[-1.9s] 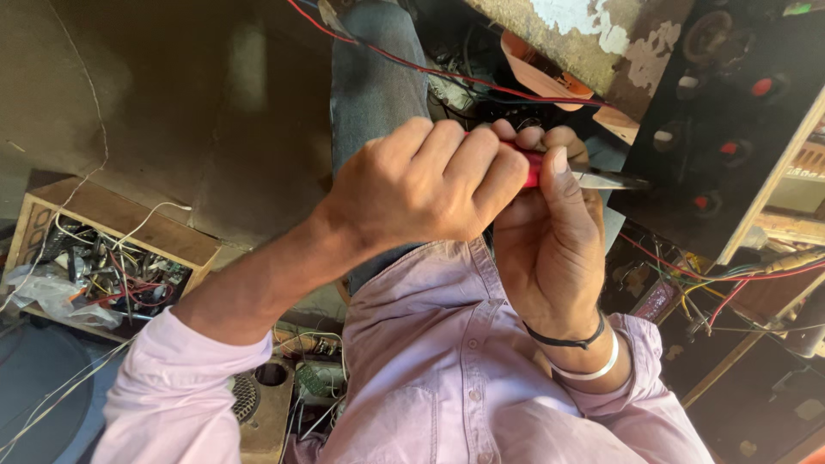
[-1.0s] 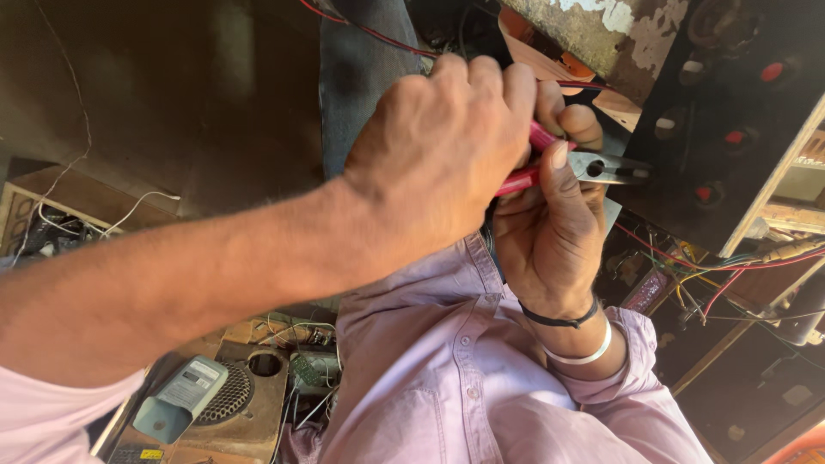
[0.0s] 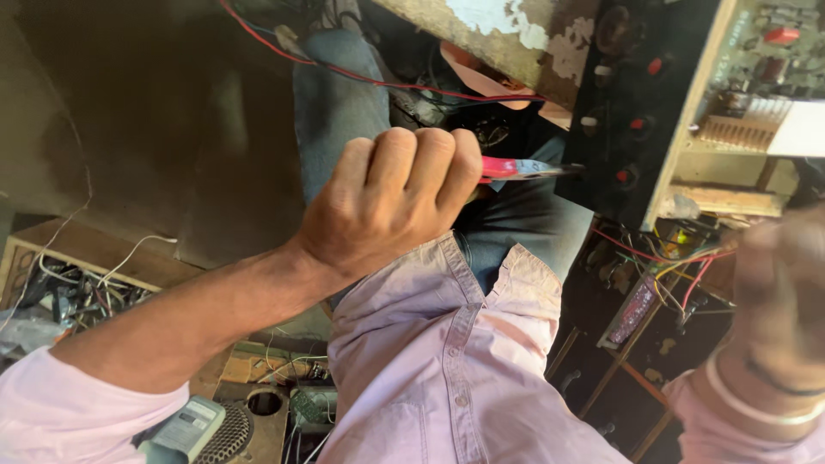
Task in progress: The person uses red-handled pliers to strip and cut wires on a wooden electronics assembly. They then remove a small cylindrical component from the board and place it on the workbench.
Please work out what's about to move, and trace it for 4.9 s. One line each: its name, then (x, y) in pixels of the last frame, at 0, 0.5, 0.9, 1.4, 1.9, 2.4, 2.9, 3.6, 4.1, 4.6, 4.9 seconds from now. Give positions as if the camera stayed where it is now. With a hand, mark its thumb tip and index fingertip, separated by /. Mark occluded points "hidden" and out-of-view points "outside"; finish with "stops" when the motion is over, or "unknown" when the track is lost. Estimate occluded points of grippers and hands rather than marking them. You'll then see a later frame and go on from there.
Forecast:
left hand: (436, 138)/(425, 140) (445, 122)/(439, 128) (433, 133)/(436, 117) (438, 190)/(424, 147) (435, 177)/(443, 129) (435, 195)/(433, 142) (421, 200)/(431, 145) (447, 179)/(434, 138) (472, 136)/(457, 102) (433, 162)/(439, 112) (438, 166)/(438, 114)
right hand: (686, 257)/(705, 221) (523, 135)/(447, 128) (528, 131)/(478, 128) (537, 143)/(498, 144) (498, 160)/(484, 126) (507, 171)/(483, 121) (499, 159)/(469, 121) (507, 171)/(478, 110) (505, 188)/(518, 140) (526, 155)/(496, 105) (529, 156)/(495, 109)

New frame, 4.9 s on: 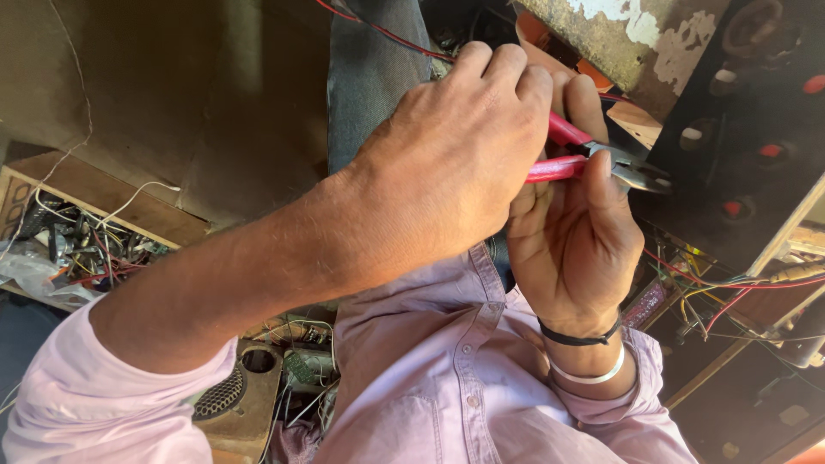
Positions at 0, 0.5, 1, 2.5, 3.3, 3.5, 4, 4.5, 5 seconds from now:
red-handled pliers: (565, 150) (566, 156) (573, 159) (591, 164) (573, 148) (574, 148) (582, 155) (560, 150) (584, 153)
left hand: (508, 155)/(520, 95) (508, 165)/(520, 101) (526, 151)/(525, 99) (536, 125)/(577, 50) (520, 156)/(564, 49) (522, 161)/(565, 56) (553, 145)/(560, 98) (548, 143)/(592, 80) (547, 157)/(582, 75)
right hand: (615, 155)/(578, 96) (618, 164)/(573, 103) (618, 177)/(574, 113) (643, 160)/(601, 118) (624, 159)/(589, 99) (628, 158)/(591, 93) (624, 175)/(608, 109) (602, 167)/(584, 121) (621, 165)/(590, 116)

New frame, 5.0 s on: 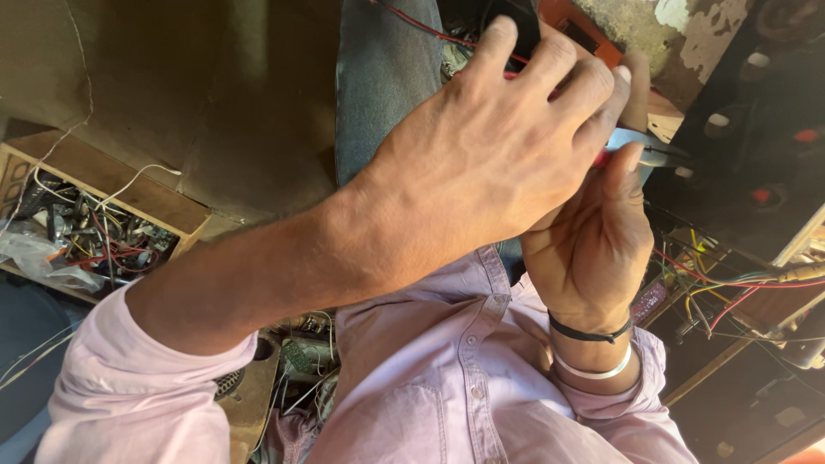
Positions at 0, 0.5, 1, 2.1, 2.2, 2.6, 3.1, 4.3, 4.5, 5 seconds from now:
red-handled pliers: (602, 144) (607, 139) (610, 147) (607, 147) (603, 145) (586, 141) (578, 148) (590, 146) (588, 147) (583, 139)
left hand: (563, 147)/(604, 62) (567, 110)/(629, 19) (556, 115)/(568, 43) (577, 104)/(569, 65) (574, 104)/(592, 54) (542, 110)/(594, 1) (545, 124)/(619, 5) (540, 111)/(550, 40) (561, 103)/(544, 88) (551, 107)/(581, 37)
right hand: (639, 158)/(609, 107) (639, 164)/(598, 127) (645, 166)/(597, 130) (625, 175)/(625, 132) (618, 168)/(614, 143) (623, 165)/(627, 105) (615, 165)/(593, 98) (625, 167)/(606, 100) (621, 168)/(607, 100) (618, 164)/(633, 107)

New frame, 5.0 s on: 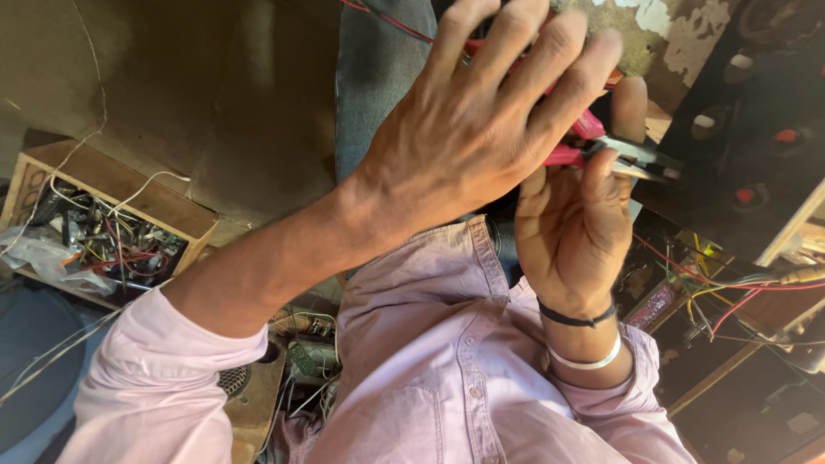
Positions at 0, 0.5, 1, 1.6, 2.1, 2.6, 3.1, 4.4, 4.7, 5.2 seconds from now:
red-handled pliers: (577, 139) (589, 141) (596, 147) (588, 139) (600, 143) (599, 144) (591, 142) (602, 144) (591, 142) (598, 147)
left hand: (545, 107)/(573, 39) (569, 117)/outside (570, 103)/(558, 82) (556, 105)/(557, 59) (558, 106)/outside (577, 96)/(570, 65) (549, 103)/(553, 59) (564, 89)/(565, 78) (562, 117)/(594, 35) (578, 115)/outside
right hand: (613, 164)/(627, 108) (629, 155)/(595, 118) (612, 167)/(607, 151) (634, 156)/(630, 99) (640, 157)/(624, 95) (621, 162)/(647, 109) (652, 159)/(647, 102) (621, 166)/(649, 104) (644, 170)/(654, 108) (645, 162)/(627, 112)

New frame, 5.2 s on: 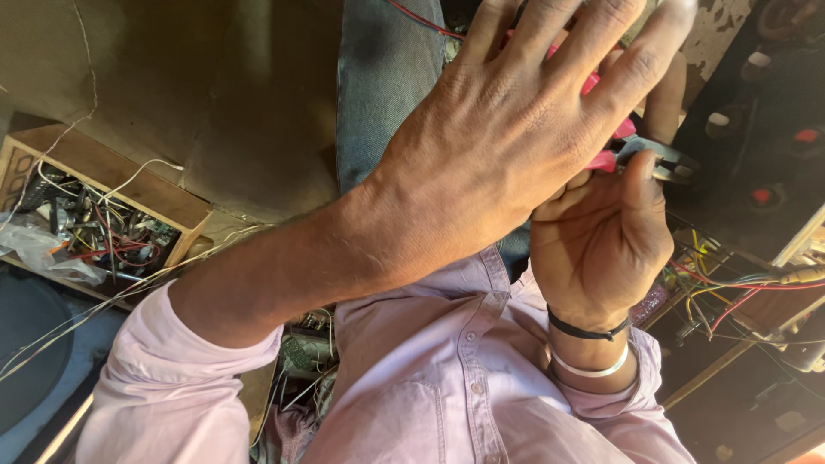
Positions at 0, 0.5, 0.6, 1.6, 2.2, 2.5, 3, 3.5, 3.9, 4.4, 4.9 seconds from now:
left hand: (589, 111)/outside (590, 101)/(574, 89) (589, 103)/(578, 93) (565, 109)/(578, 30) (576, 95)/(566, 70) (579, 92)/(569, 64) (567, 108)/(595, 29) (581, 120)/(608, 52) (592, 119)/(599, 59) (574, 115)/(614, 51) (587, 96)/(595, 75)
right hand: (655, 160)/(636, 109) (651, 175)/(664, 108) (652, 177)/(671, 106) (643, 171)/(648, 96) (640, 173)/(651, 99) (639, 171)/(645, 98) (646, 162)/(650, 88) (651, 174)/(626, 144) (645, 176)/(620, 143) (636, 174)/(624, 113) (649, 182)/(638, 133)

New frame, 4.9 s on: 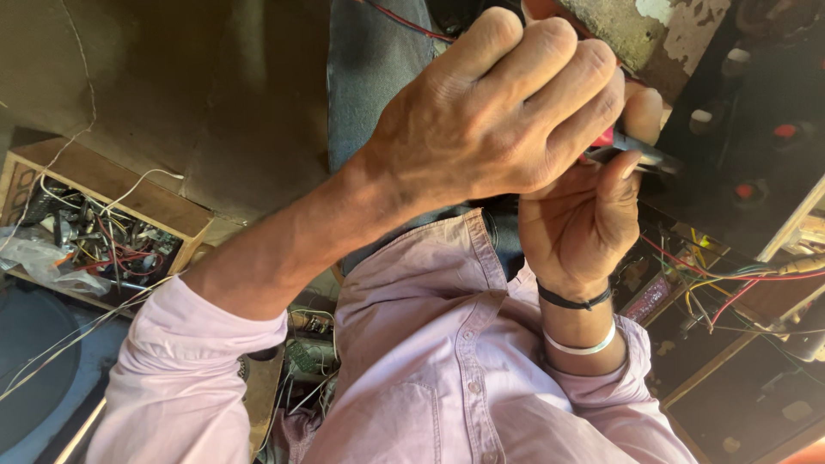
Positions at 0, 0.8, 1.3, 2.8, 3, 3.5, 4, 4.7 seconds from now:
red-handled pliers: (598, 139) (587, 134) (593, 142) (613, 152) (596, 149) (592, 144) (598, 137) (601, 144)
left hand: (566, 85)/(572, 63) (553, 90)/(569, 30) (546, 90)/outside (560, 106)/(544, 53) (534, 93)/(529, 44) (561, 81)/(528, 70) (561, 74)/(529, 66) (588, 67)/(546, 75)
right hand: (636, 170)/(624, 121) (639, 166)/(633, 111) (646, 160)/(618, 103) (638, 178)/(603, 130) (634, 180)/(613, 155) (634, 165)/(612, 121) (633, 158)/(620, 124) (626, 161)/(625, 116)

